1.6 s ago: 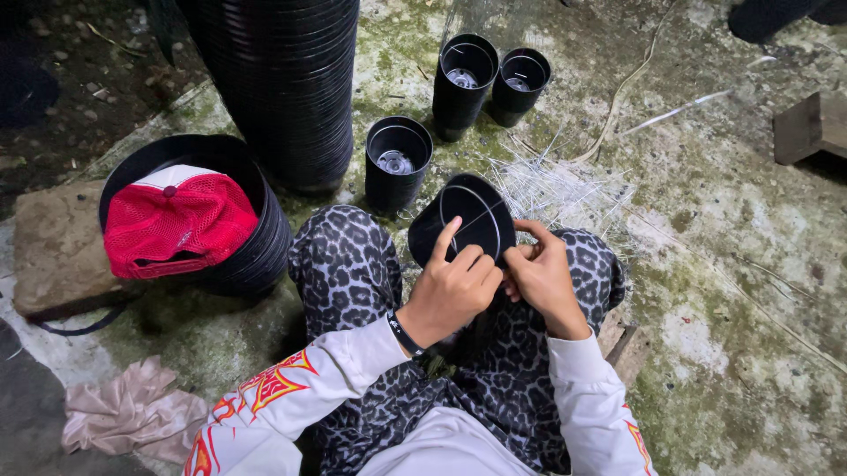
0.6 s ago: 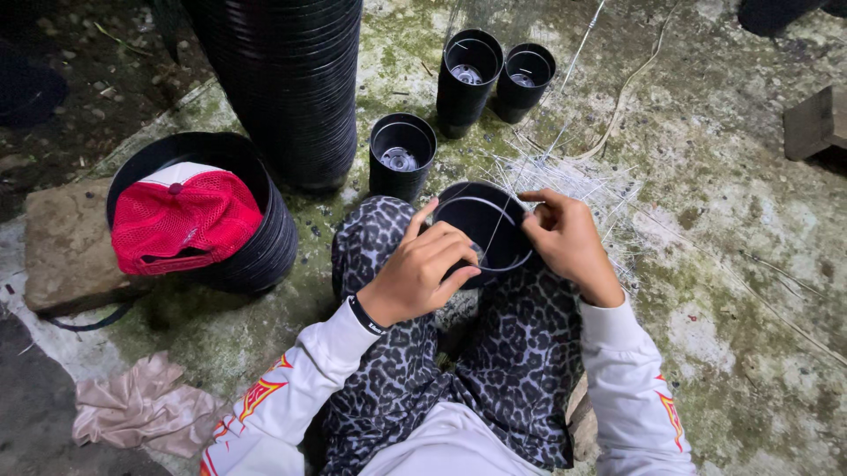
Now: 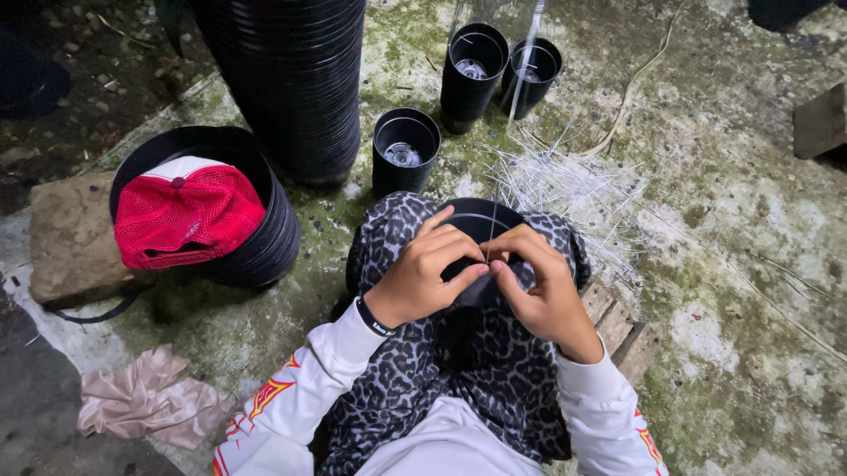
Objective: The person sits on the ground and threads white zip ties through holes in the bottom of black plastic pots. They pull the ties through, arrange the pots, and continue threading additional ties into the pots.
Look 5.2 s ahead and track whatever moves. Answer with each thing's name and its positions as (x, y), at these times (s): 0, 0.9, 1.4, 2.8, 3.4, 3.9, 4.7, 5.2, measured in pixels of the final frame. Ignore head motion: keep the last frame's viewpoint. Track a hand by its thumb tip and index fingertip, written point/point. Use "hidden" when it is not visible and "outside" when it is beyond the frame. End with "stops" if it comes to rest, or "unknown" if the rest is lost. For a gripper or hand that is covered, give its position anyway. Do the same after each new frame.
small black plastic pot: (476, 249) (477, 250) (478, 249) (467, 231) (450, 213) (459, 211) (474, 223) (493, 265)
wire hanger with hook: (511, 122) (515, 118) (513, 120) (635, 167) (642, 145) (641, 197) (637, 187) (421, 271)
left hand: (482, 271)/(476, 263) (492, 244)/(487, 241) (489, 246)/(482, 244) (485, 279)/(473, 273) (482, 266)/(475, 263) (492, 272)/(487, 275) (496, 304)/(503, 294) (411, 274)/(410, 276)
right hand: (494, 264)/(486, 251) (493, 266)/(498, 258) (496, 289)/(487, 271) (498, 276)/(506, 276) (496, 258)/(495, 252) (500, 249)/(510, 242) (519, 251)/(515, 237) (540, 256)/(531, 238)

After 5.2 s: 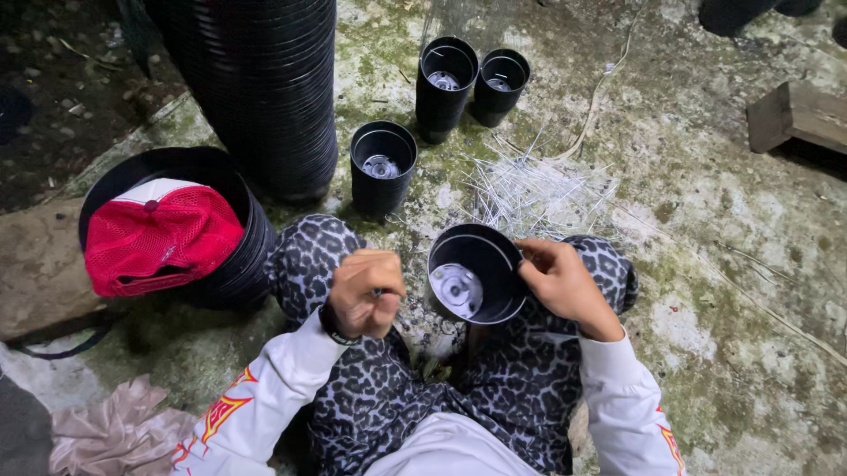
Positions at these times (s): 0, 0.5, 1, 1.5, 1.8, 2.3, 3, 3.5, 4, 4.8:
small black plastic pot: (475, 274) (466, 292) (464, 278) (427, 300) (417, 302) (411, 302) (410, 294) (413, 295) (421, 291) (432, 296)
wire hanger with hook: (404, 284) (483, 331) (510, 306) (431, 173) (416, 171) (428, 176) (444, 169) (459, 173) (460, 170) (454, 168)
left hand: (394, 288)/(394, 290) (442, 271)/(452, 225) (432, 250)/(446, 216) (410, 105)/(431, 99) (402, 77)/(414, 114) (430, 109)/(430, 147) (445, 108)/(449, 146) (471, 105)/(463, 150) (475, 107)/(470, 147) (469, 99)/(464, 141)
right hand: (520, 262)/(510, 245) (502, 259)/(493, 247) (460, 328)/(471, 299) (439, 345)/(447, 337) (427, 357)/(445, 346) (430, 356)/(444, 344) (415, 372)/(429, 269) (414, 370)/(433, 270) (420, 323)/(428, 270) (429, 317)/(432, 278)

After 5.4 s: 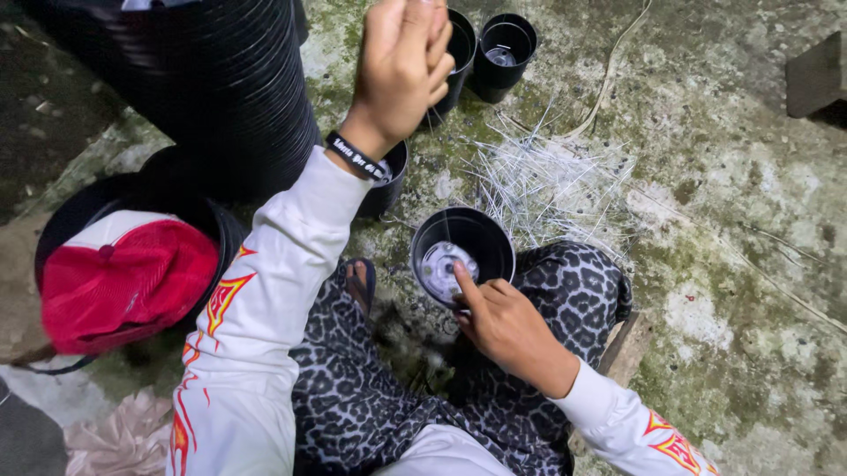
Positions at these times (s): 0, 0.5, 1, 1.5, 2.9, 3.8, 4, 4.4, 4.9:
small black plastic pot: (462, 257) (442, 157) outside outside (498, 38) stops
wire hanger with hook: (437, 112) (420, 75) hidden hidden hidden hidden hidden hidden hidden
bunch of thin white wire ties: (549, 188) (549, 188) (549, 188) (549, 188) (533, 195) (538, 174) (549, 179) stops
left hand: outside/(425, 45) outside/(416, 30) (462, 166)/(463, 123) (445, 189)/(444, 153) (415, 213)/(416, 175) (438, 220)/(439, 179) (457, 219)/(459, 179) (458, 221)/(455, 184) (455, 227)/(454, 187)
right hand: (463, 318)/(459, 267) (469, 270)/(447, 251) (522, 57)/(520, 54) (492, 72)/(503, 76) (468, 247)/(469, 243) (565, 173)/(553, 178) (556, 181)/(550, 189) (535, 213)/(525, 217) (529, 207)/(517, 211)

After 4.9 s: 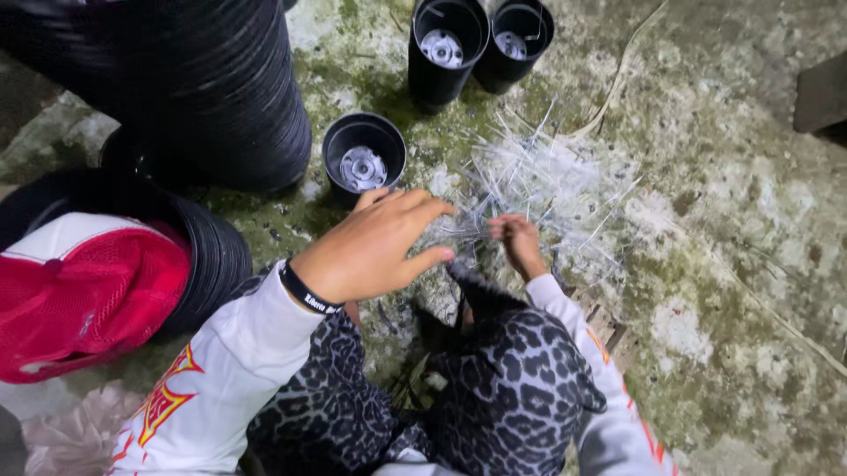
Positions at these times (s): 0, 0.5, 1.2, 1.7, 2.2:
left hand: (447, 254)/(449, 207) (450, 255)/(451, 212) (445, 256)/(448, 214) (447, 257)/(448, 212) (459, 238)/(454, 202)
right hand: (521, 209)/(508, 212) (541, 190)/(534, 195) (593, 174)/(582, 176) (561, 191)/(559, 188) (588, 186)/(577, 174)

